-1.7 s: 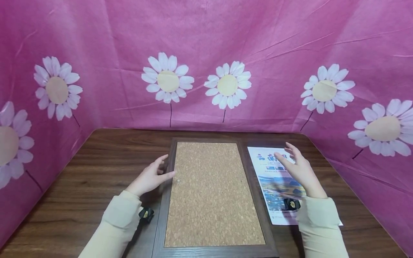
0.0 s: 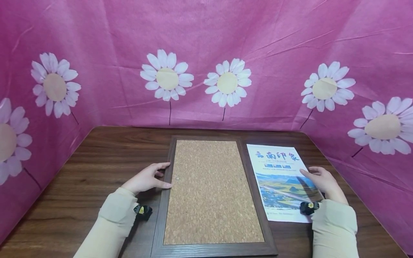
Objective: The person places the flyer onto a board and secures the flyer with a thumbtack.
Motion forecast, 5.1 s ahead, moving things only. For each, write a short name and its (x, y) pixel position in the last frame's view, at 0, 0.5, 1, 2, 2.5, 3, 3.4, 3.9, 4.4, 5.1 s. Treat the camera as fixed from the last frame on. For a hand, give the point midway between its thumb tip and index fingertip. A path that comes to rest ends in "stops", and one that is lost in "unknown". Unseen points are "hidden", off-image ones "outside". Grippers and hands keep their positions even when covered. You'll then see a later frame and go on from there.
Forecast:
colorful landscape flyer: (286, 179) (282, 179) (281, 179) (285, 165) (287, 158) (274, 150) (263, 148) (253, 148) (249, 148) (245, 151)

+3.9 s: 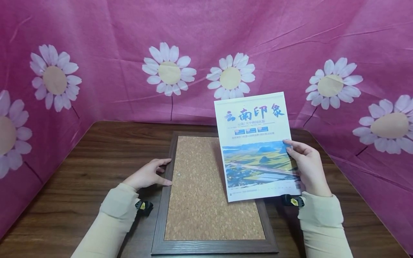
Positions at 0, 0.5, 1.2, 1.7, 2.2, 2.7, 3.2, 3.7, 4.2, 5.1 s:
colorful landscape flyer: (257, 145) (253, 146) (248, 148) (236, 151) (229, 165) (222, 173) (216, 175) stops
right hand: (292, 143) (289, 143) (281, 145) (270, 148) (257, 157) (250, 167) (246, 172) (244, 178) (245, 178) (246, 182)

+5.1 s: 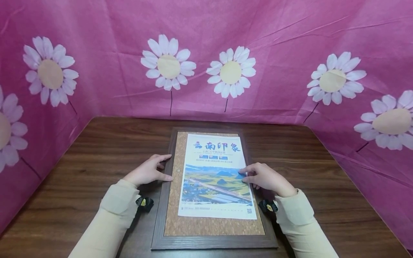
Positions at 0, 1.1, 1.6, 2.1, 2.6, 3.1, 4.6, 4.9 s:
small thumbtack: hidden hidden hidden hidden (140, 171) (140, 171) (156, 164) (165, 153)
left hand: (175, 168) (175, 168) (173, 168) (165, 160) (149, 157) (146, 173) (159, 165) (166, 155)
right hand: (246, 179) (253, 167) (262, 155) (262, 146) (257, 142) (252, 152) (255, 160) (255, 160)

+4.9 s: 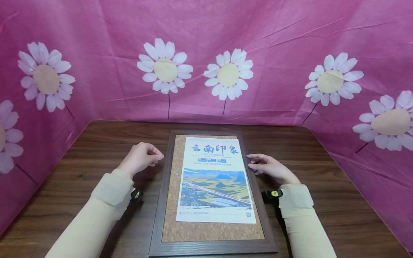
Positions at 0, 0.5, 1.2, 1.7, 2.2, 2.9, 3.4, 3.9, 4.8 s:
small thumbtack: (162, 157) (182, 148) (204, 142) (210, 141) stops
left hand: (164, 159) (184, 150) (208, 145) (215, 143) (214, 142) (215, 141) (213, 142) (213, 143) (215, 140)

